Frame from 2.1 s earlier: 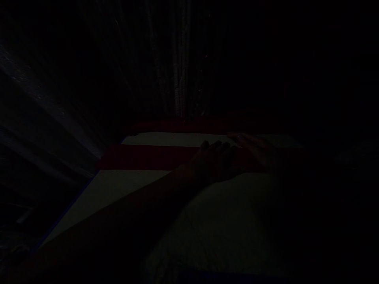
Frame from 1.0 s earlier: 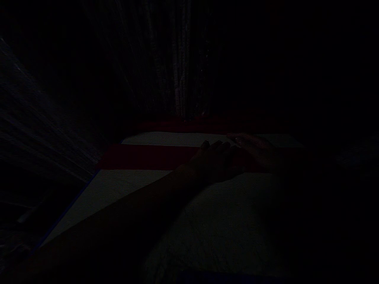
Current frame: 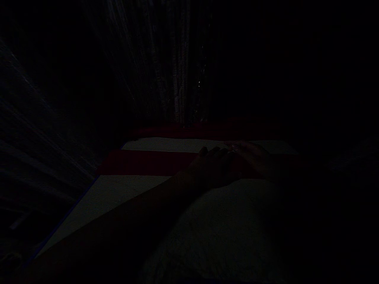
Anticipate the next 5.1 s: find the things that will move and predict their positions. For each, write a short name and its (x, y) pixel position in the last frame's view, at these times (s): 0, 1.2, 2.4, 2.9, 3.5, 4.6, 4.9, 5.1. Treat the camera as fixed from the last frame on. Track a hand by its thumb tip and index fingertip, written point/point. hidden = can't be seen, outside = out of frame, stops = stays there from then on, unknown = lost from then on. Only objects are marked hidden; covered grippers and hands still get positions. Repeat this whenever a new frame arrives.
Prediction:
right hand: (231, 145)/(225, 144) (231, 145)/(225, 145) (248, 133)/(236, 132) (239, 137)/(231, 136) (229, 144)/(224, 141) (229, 145)/(223, 141) (224, 146)/(218, 142) (237, 140)/(230, 139)

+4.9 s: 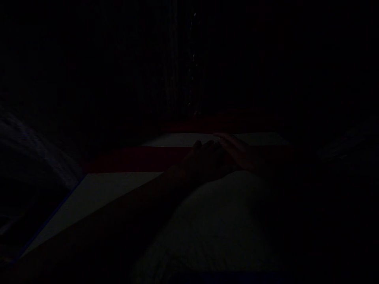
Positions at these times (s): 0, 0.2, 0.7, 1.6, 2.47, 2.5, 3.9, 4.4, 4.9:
right hand: (218, 139)/(213, 135) (231, 132)/(224, 132) (229, 132)/(224, 131) (218, 138)/(213, 135) (222, 134)/(216, 132) (220, 135)/(214, 133) (230, 133)/(223, 131) (228, 133)/(220, 132) (216, 151)/(208, 140)

